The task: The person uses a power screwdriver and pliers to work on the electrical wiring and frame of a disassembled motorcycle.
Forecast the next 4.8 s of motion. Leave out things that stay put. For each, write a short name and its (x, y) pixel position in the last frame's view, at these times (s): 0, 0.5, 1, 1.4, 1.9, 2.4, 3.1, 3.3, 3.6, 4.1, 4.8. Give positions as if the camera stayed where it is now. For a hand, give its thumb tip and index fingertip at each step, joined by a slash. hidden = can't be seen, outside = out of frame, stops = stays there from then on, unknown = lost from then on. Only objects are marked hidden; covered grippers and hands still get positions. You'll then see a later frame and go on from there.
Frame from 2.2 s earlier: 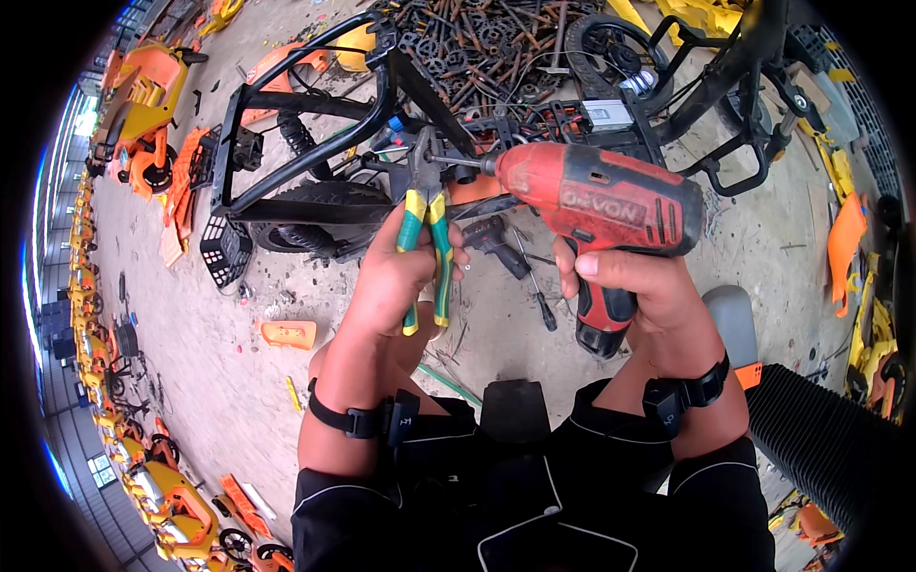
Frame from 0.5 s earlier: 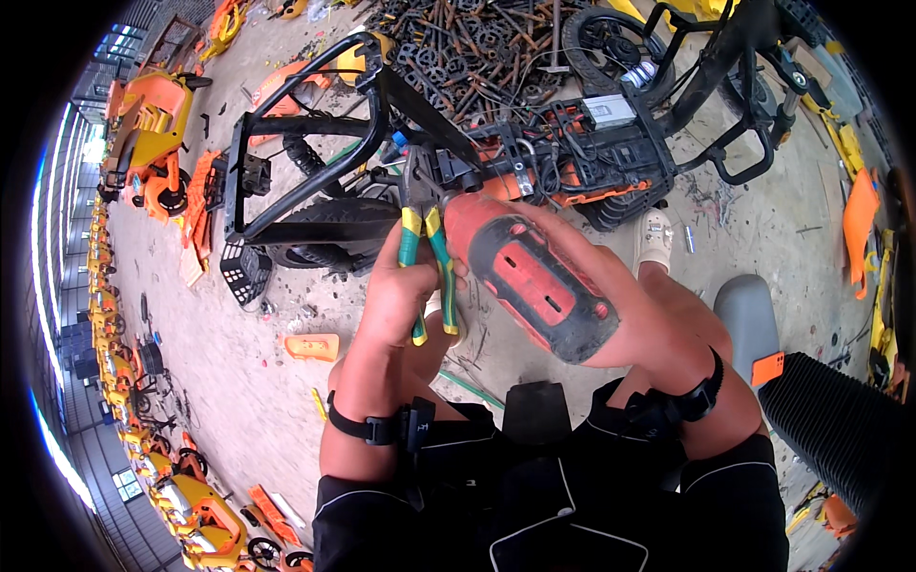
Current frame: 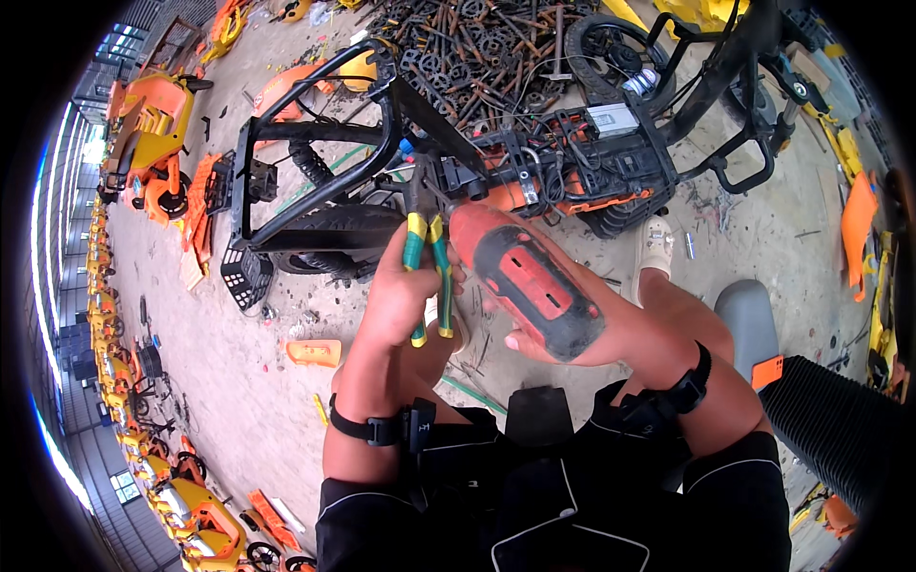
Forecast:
red cordless power screwdriver: (524, 280) (493, 279) (491, 279) (490, 287) (483, 296) (478, 304) (479, 310) stops
left hand: (441, 275)/(440, 223) (442, 261)/(434, 214) (442, 264)/(437, 219) (451, 258)/(441, 218) (456, 256)/(441, 219) (456, 251)/(438, 223) (456, 249)/(443, 228) stops
right hand: (510, 354)/(503, 216) (485, 343)/(489, 214) (481, 345)/(490, 216) (486, 350)/(492, 218) (488, 355)/(492, 221) (487, 359)/(486, 228) stops

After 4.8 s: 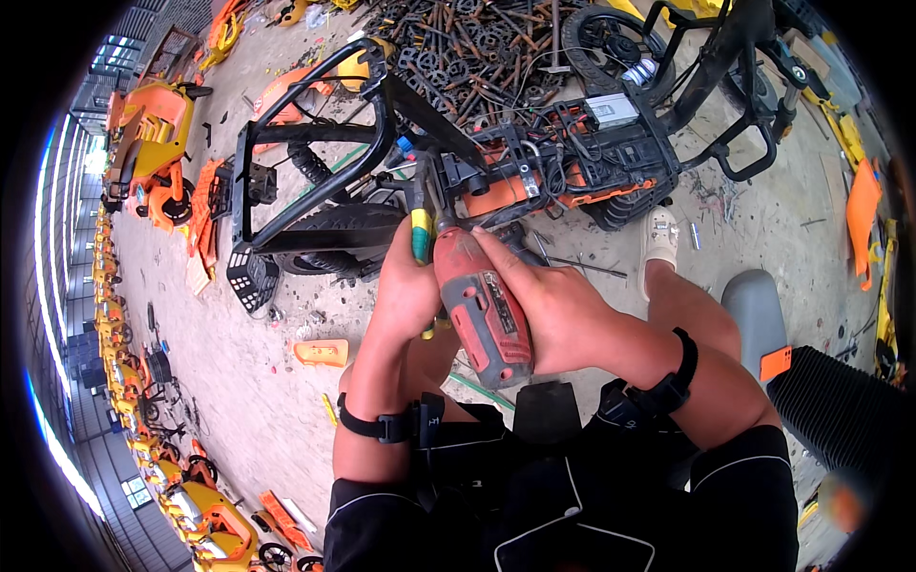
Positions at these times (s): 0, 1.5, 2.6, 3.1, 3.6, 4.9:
green and yellow pliers: (422, 233) (424, 232) (427, 232) (424, 231) (428, 231) (437, 258)
red cordless power screwdriver: (482, 306) (488, 306) hidden (486, 310) (490, 311) (629, 245)
left hand: (463, 243)/(446, 219) (479, 254)/(442, 212) (476, 245)/(448, 217) (480, 250)/(446, 217) (480, 249)/(449, 214) (454, 328)/(442, 224)

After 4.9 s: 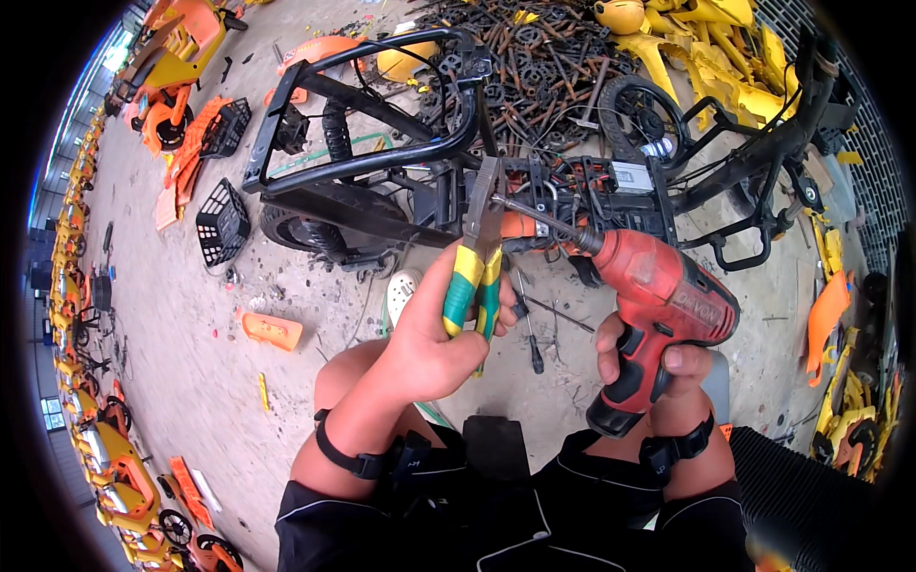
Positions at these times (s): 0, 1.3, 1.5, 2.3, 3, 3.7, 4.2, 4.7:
green and yellow pliers: (477, 267) (464, 272) (471, 277) (453, 256) (466, 256) stops
red cordless power screwdriver: (660, 303) (663, 331) (643, 319) (647, 278) (633, 286) (631, 290) (619, 292) (615, 292)
left hand: (472, 341)/(493, 237) (423, 369)/(499, 230) (428, 371)/(509, 237) (454, 343)/(453, 224) (465, 338)/(458, 212) (460, 348)/(453, 220) (465, 343)/(458, 218) (473, 328)/(461, 213)
right hand: (680, 360)/(615, 279) (648, 410)/(598, 320) (642, 394)/(584, 301) (669, 341)/(605, 254) (653, 354)/(590, 265) (630, 356)/(584, 267) (618, 357)/(573, 273) (611, 354)/(569, 275)

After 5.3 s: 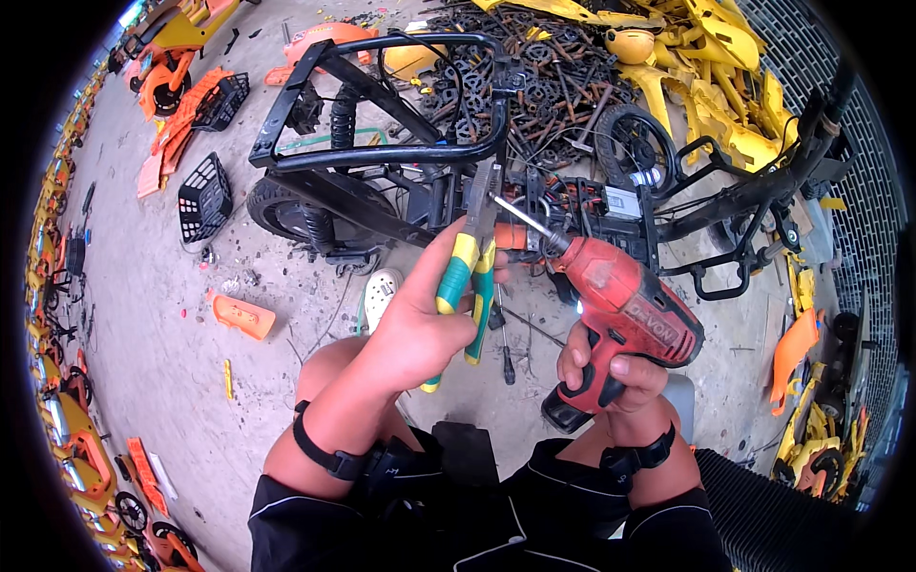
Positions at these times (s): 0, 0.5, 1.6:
red cordless power screwdriver: (625, 307) (627, 310) (642, 326)
left hand: (469, 323)/(471, 218) (467, 336)/(489, 219) (456, 337)/(482, 229)
right hand: (620, 363)/(583, 286) (616, 370)/(584, 291) (618, 384)/(598, 310)

